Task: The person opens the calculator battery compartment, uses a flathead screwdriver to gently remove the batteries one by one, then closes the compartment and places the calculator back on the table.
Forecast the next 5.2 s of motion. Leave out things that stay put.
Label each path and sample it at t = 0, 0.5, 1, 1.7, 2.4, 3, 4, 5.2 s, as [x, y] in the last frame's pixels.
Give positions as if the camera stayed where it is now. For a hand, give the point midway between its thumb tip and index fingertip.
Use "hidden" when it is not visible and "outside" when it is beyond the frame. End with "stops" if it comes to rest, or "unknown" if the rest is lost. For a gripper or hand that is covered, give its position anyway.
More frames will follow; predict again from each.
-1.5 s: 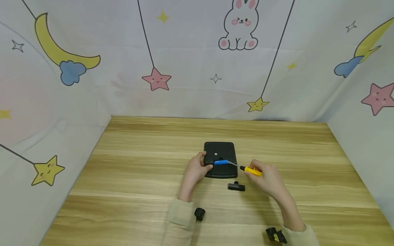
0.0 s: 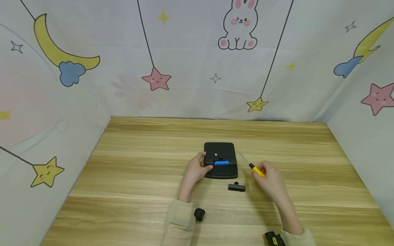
right hand: [251, 170] [256, 174] [256, 175] [256, 177] [254, 171] [230, 162] [219, 161] [220, 163]

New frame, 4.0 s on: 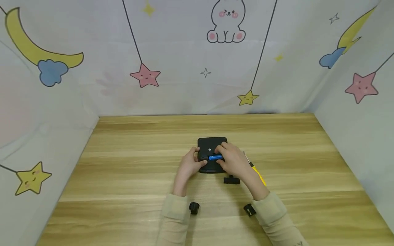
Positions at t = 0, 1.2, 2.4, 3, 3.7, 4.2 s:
blue battery: [215, 157] [216, 157] [215, 157] [217, 157] [223, 158] [229, 159]
right hand: [213, 156] [213, 158] [213, 158] [214, 159] [220, 161] [226, 162]

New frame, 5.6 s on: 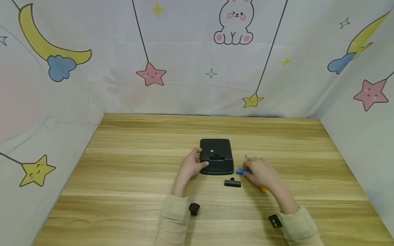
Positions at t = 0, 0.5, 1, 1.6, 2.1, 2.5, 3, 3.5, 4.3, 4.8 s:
black battery cover: [233, 183] [233, 183] [233, 183] [233, 183] [230, 182] [229, 182] [229, 184] [229, 182] [227, 166] [219, 160]
right hand: [240, 174] [241, 174] [241, 174] [234, 172] [227, 179] [228, 180] [227, 181] [227, 178] [224, 162] [218, 156]

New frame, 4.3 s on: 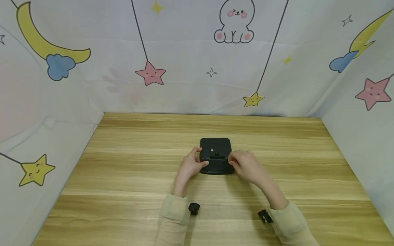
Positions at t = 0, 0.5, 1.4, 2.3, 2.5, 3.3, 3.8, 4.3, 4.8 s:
black battery cover: [228, 166] [220, 160] [216, 158] [215, 157] [214, 157] [216, 158] stops
right hand: [225, 162] [219, 156] [213, 154] [212, 156] [212, 157] [213, 157] [217, 157] [225, 151] [227, 151]

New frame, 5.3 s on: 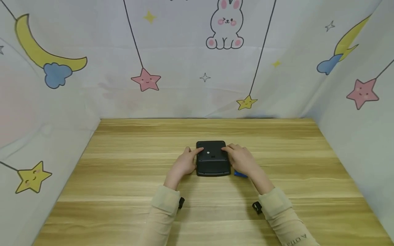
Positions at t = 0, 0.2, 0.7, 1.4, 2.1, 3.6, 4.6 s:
black calculator: [212, 159] [212, 159] [212, 158] [214, 155] [214, 150] [212, 152] [211, 152]
left hand: [196, 155] [196, 155] [195, 155] [195, 152] [195, 148] [193, 148] [192, 152]

